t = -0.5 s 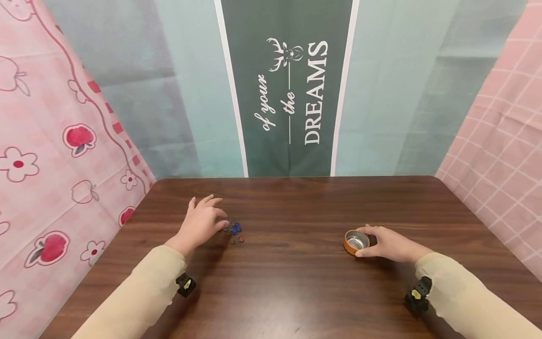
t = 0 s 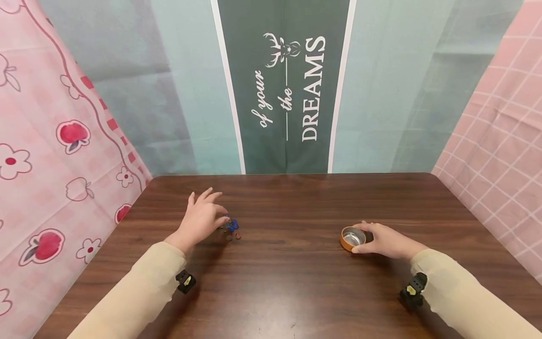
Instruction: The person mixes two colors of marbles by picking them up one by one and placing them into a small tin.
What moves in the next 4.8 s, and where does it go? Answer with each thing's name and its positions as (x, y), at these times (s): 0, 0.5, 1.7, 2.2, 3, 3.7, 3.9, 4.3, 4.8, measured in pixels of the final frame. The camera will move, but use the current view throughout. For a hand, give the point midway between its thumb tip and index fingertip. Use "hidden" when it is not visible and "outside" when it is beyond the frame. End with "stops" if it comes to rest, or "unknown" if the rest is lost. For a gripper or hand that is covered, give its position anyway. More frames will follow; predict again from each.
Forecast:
small blue marble: (229, 218) (231, 216) (237, 216) (239, 217) (252, 214) (265, 216) (268, 217) (273, 218) (277, 218)
left hand: (231, 221) (234, 221) (242, 222) (243, 221) (257, 219) (270, 221) (273, 222) (278, 223) unknown

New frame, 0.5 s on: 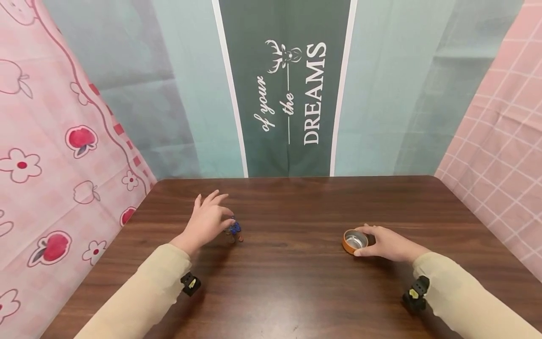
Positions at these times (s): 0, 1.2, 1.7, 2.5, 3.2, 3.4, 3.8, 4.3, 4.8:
small blue marble: (234, 218) (240, 219) (242, 219) (254, 217) (267, 219) (270, 219) (275, 220) (279, 220) (283, 220)
left hand: (237, 223) (244, 224) (245, 223) (259, 221) (272, 223) (275, 224) (280, 225) unknown

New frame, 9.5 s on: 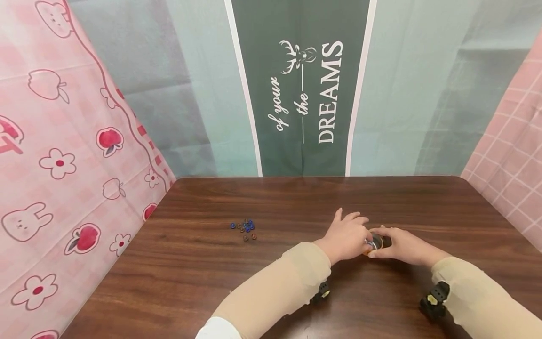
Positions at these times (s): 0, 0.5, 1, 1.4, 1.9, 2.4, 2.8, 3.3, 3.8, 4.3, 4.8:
left hand: (380, 250) (376, 249) (366, 244) (357, 242) (346, 238) (337, 237) (323, 235) (308, 235) (294, 235) unknown

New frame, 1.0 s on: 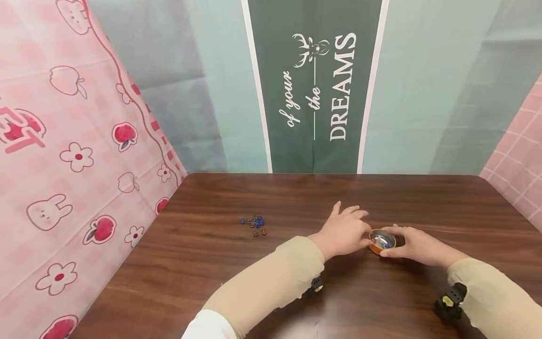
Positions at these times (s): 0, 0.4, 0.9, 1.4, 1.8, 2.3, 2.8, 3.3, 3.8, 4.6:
left hand: (379, 242) (370, 239) (359, 236) (349, 234) (335, 232) (319, 231) (305, 231) unknown

